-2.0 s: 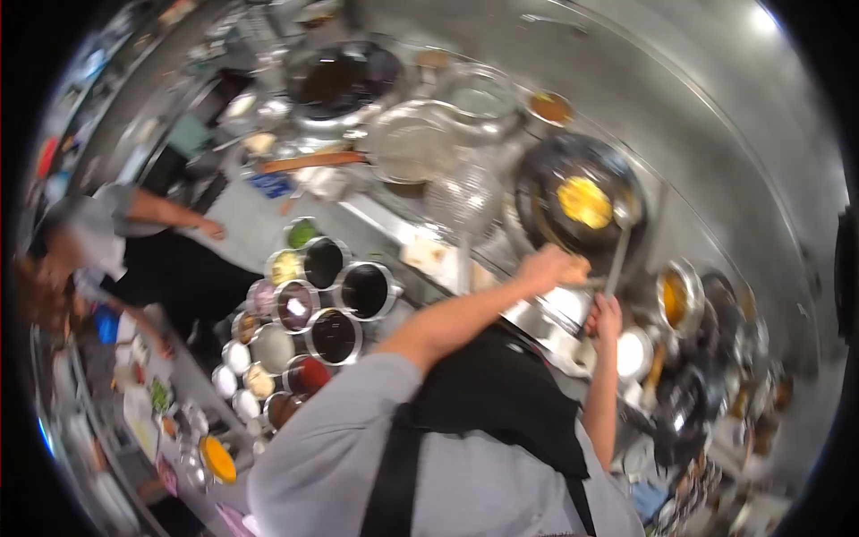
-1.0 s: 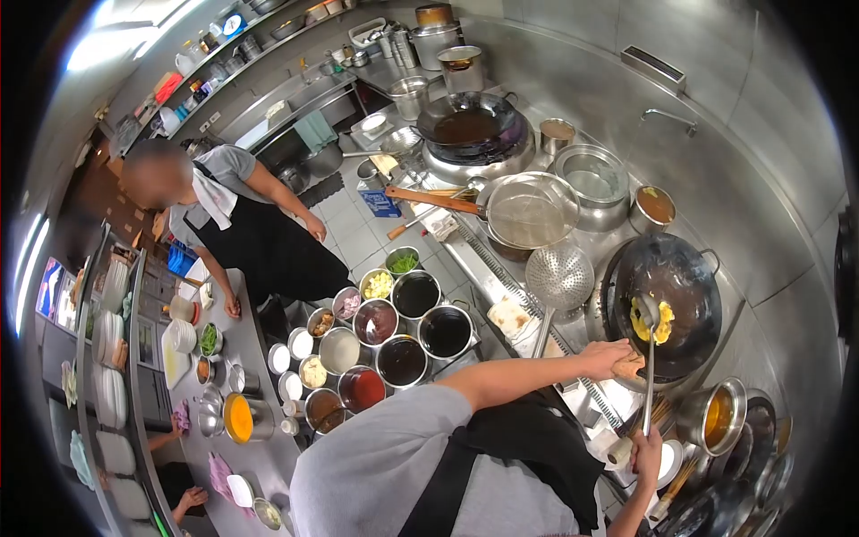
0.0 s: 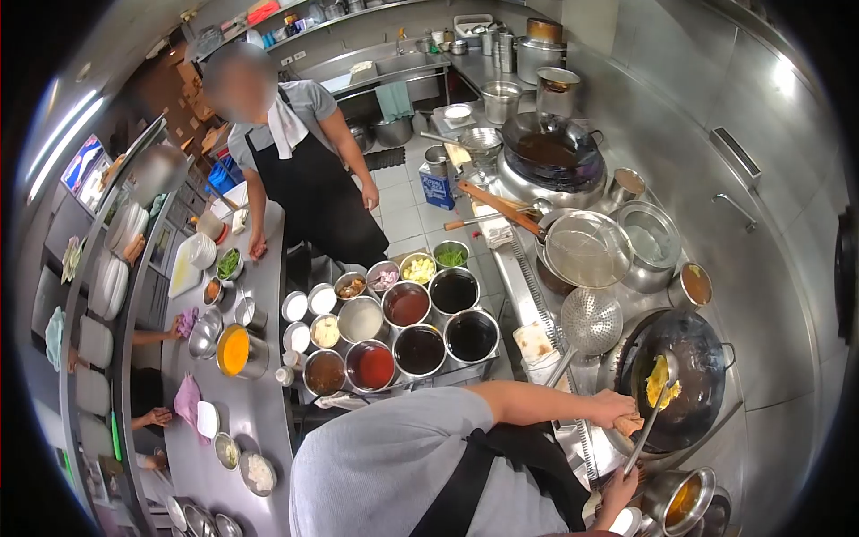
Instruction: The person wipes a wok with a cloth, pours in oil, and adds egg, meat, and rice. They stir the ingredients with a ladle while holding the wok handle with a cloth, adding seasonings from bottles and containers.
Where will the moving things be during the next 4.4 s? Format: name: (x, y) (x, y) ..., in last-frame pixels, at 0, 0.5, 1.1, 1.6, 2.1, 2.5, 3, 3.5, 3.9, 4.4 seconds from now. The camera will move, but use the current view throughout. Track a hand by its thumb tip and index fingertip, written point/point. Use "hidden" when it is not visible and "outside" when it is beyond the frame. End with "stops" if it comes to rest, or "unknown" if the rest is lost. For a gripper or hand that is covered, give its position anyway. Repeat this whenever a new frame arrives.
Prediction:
long steel ladle with wooden grip: (654, 413) (661, 423) (635, 436) (635, 436) (635, 436) (635, 436) (639, 431) (654, 436) (655, 426) (646, 431)
folded orange cloth: (627, 422) (623, 415) (440, 418) (381, 460) (432, 433) (479, 435) (527, 426) (625, 422) (632, 413) (554, 385)
left hand: (617, 424)/(626, 414) (614, 428)/(629, 406) (435, 431)/(440, 411) (390, 469)/(379, 466) (442, 440)/(440, 427) (456, 431)/(479, 414) (538, 432)/(541, 429) (611, 428)/(632, 411) (620, 427)/(637, 408) (572, 389)/(567, 361)
right hand: (624, 468)/(630, 463) (623, 464)/(635, 460) (530, 489)/(543, 484) (536, 473)/(545, 467) (504, 453)/(502, 447) (485, 444)/(495, 419) (600, 461)/(615, 455) (617, 478)/(619, 478) (621, 457)/(636, 452) (578, 395)/(582, 380)

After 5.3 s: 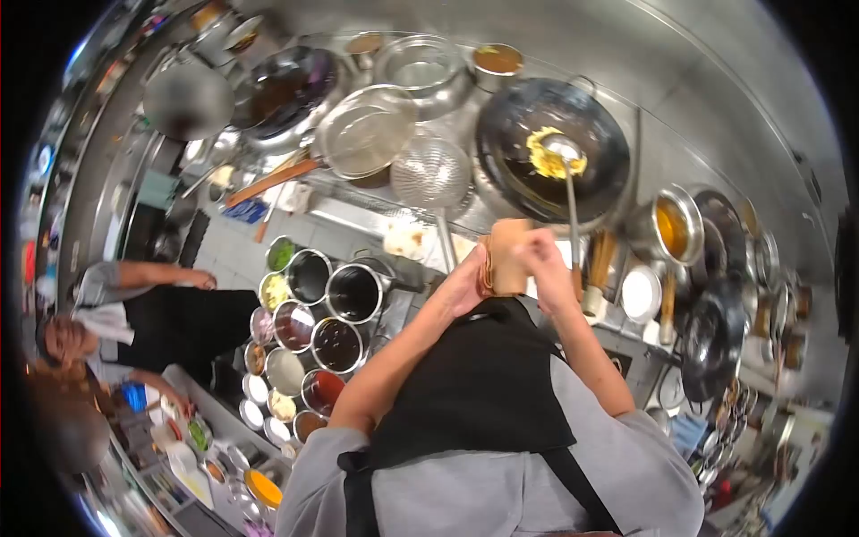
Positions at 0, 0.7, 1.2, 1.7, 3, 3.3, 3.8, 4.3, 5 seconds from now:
black steel wok: (553, 150) (553, 150) (553, 150) (553, 150) (553, 150) (553, 150) (553, 150) (553, 150) (572, 170)
long steel ladle with wooden grip: (572, 205) (570, 194) (567, 201) (607, 194) (571, 210) (571, 210) (568, 199) (585, 242) (601, 233)
folded orange cloth: (507, 255) (486, 274) (501, 272) (496, 269) (471, 300) (481, 295) (471, 266) (524, 210) (518, 226)
left hand: (486, 245)/(509, 246) (487, 260)/(503, 269) (514, 276)/(515, 272) (510, 278)/(503, 261) (498, 309)/(477, 290) (495, 291)/(491, 284) (481, 260)/(485, 265) (523, 191)/(533, 204) (528, 214)/(530, 219)
right hand: (516, 251)/(520, 240) (575, 234)/(576, 231) (577, 262)/(578, 260) (606, 244)/(601, 245) (539, 332)/(539, 328) (539, 332)/(538, 315) (576, 250)/(573, 250) (613, 327)/(611, 322) (626, 299)/(624, 292)

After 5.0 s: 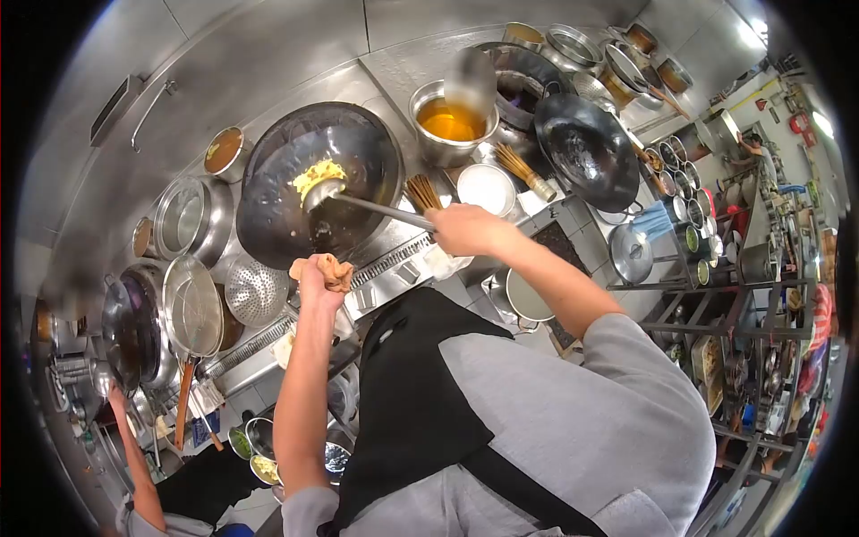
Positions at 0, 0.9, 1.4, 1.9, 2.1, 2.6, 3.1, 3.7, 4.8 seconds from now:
black steel wok: (319, 184) (302, 181) (298, 179) (298, 179) (298, 181) (305, 188) (312, 203) (304, 178) (309, 197)
long steel ladle with wooden grip: (376, 208) (361, 207) (351, 204) (362, 172) (358, 193) (381, 214) (358, 171) (341, 203) (381, 209)
folded orange cloth: (323, 271) (325, 242) (349, 321) (326, 295) (323, 249) (331, 256) (340, 297) (324, 242) (339, 274)
left hand: (321, 254)/(325, 257) (326, 229)/(328, 232) (343, 314)/(358, 309) (320, 282)/(333, 279) (308, 236)/(326, 236) (336, 246)/(340, 248) (347, 285)/(348, 288) (323, 228)/(326, 228) (339, 260)/(342, 259)
right hand: (447, 232)/(442, 225) (399, 226)/(399, 228) (390, 238)/(393, 234) (412, 227)/(413, 226) (386, 241)/(391, 246) (464, 234)/(461, 222) (438, 237)/(433, 230) (384, 237)/(388, 239) (457, 232)/(456, 220)

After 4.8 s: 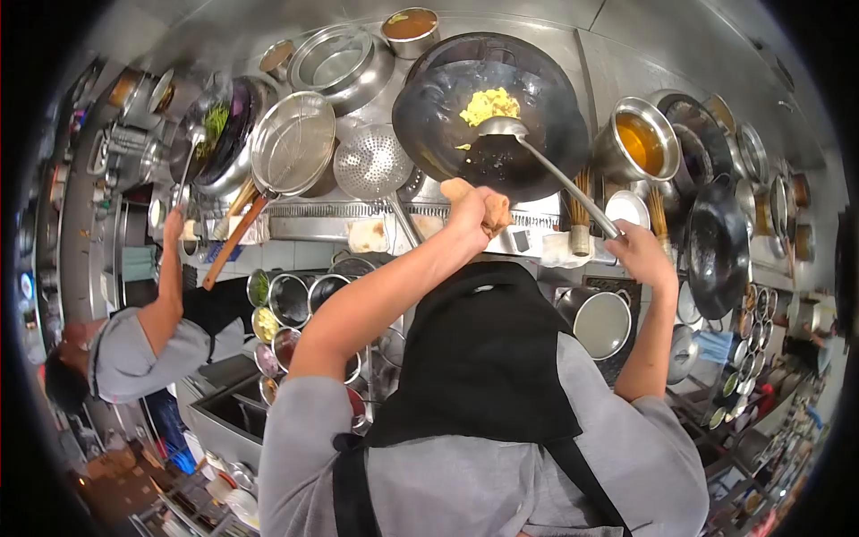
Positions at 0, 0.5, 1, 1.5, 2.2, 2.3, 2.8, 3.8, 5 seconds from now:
black steel wok: (490, 118) (489, 111) (492, 98) (491, 120) (491, 99) stops
long steel ladle with wooden grip: (560, 177) (585, 146) (523, 153) (556, 137) (515, 153) (516, 155) (526, 168) (526, 168) (571, 136)
folded orange cloth: (479, 204) (467, 193) (474, 165) (454, 217) (463, 199) (451, 221) (398, 427) (440, 513) (408, 114)
steel rice bowl: hidden hidden hidden hidden hidden hidden (432, 533) (401, 529) (476, 89)
left hand: (488, 191)/(491, 193) (478, 185)/(477, 188) (483, 156)/(483, 157) (465, 211)/(464, 212) (461, 184)/(475, 193) (449, 206)/(470, 213) (399, 424)/(400, 414) (432, 510)/(433, 506) (429, 116)/(409, 107)
right hand: (612, 245)/(613, 235) (611, 244)/(605, 232) (545, 225)/(547, 225) (597, 217)/(596, 199) (549, 210)/(537, 212) (559, 217)/(535, 225) (535, 272)/(534, 257) (463, 350)/(457, 345) (579, 227)/(575, 217)

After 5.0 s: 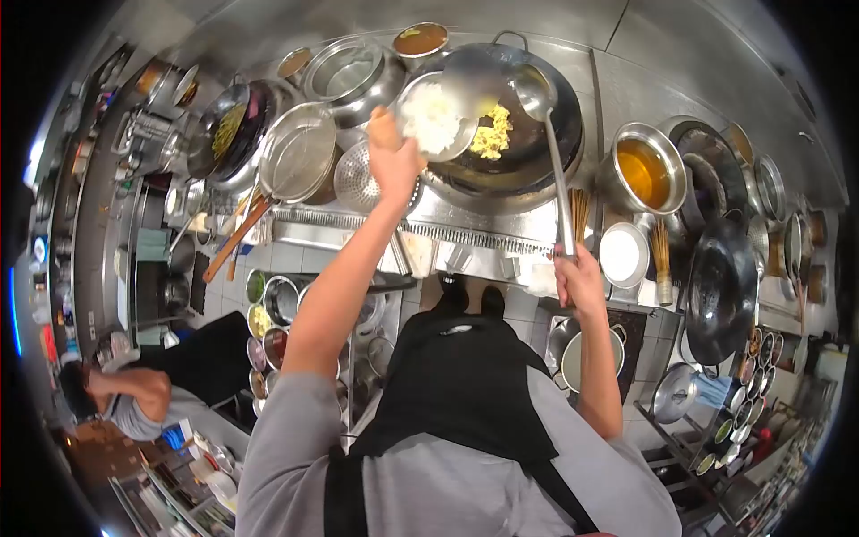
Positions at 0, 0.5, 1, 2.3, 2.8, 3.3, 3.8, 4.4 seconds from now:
black steel wok: (499, 121) (499, 121) (499, 121) (499, 121) (499, 121) (488, 116) (488, 131) (487, 137)
long steel ladle with wooden grip: (556, 164) (547, 150) (501, 140) (478, 104) (525, 118) (475, 127) (497, 138) (515, 53)
folded orange cloth: (392, 136) (437, 63) (401, 287) (402, 519) (354, 281) (463, 192) (454, 232) (458, 242)
steel rice bowl: (436, 117) (466, 65) (398, 211) (384, 527) hidden hidden hidden hidden
left hand: (412, 139)/(395, 129) (433, 78)/(426, 63) (407, 271)/(412, 265) (389, 519)/(394, 512) (364, 280)/(367, 272) (468, 180)/(469, 186) (465, 222)/(465, 234) (466, 231)/(471, 239)
right hand: (557, 261)/(556, 250) (579, 263)/(567, 249) (537, 159)/(538, 156) (543, 52)/(532, 79) (589, 64)/(582, 88) (524, 90)/(517, 117) (544, 139)/(539, 157) outside

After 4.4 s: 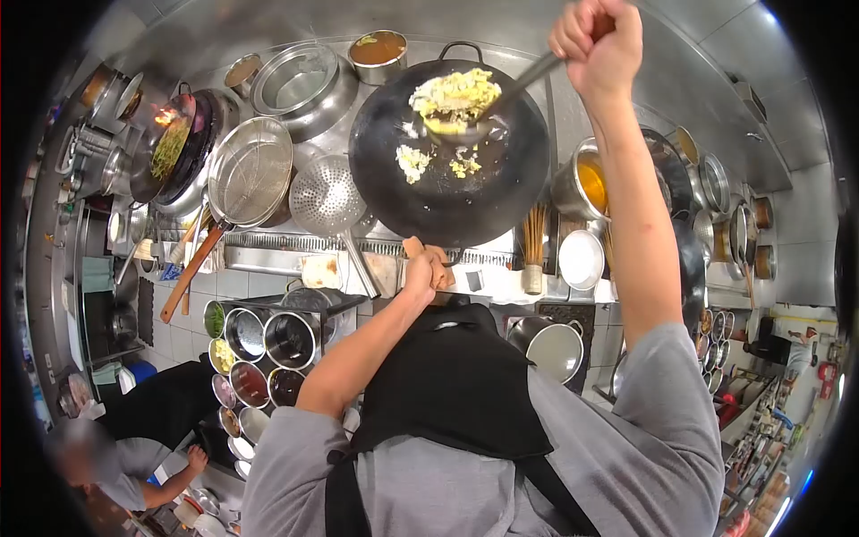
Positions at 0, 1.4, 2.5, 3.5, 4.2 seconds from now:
black steel wok: (450, 153) (448, 135) (456, 152) (437, 152) (433, 140)
long steel ladle with wooden grip: (517, 87) (488, 107) (502, 155) (488, 151) (450, 121)
folded orange cloth: (428, 262) (453, 213) (447, 224) (422, 242) (398, 263)
left hand: (435, 250)/(442, 258) (450, 230)/(450, 208) (456, 213)/(460, 219) (430, 231)/(433, 240) (401, 255)/(417, 255)
right hand: outside/(589, 26) (576, 85)/(560, 103) (571, 121)/(575, 141) (623, 71)/(607, 110) (518, 134)/(507, 143)

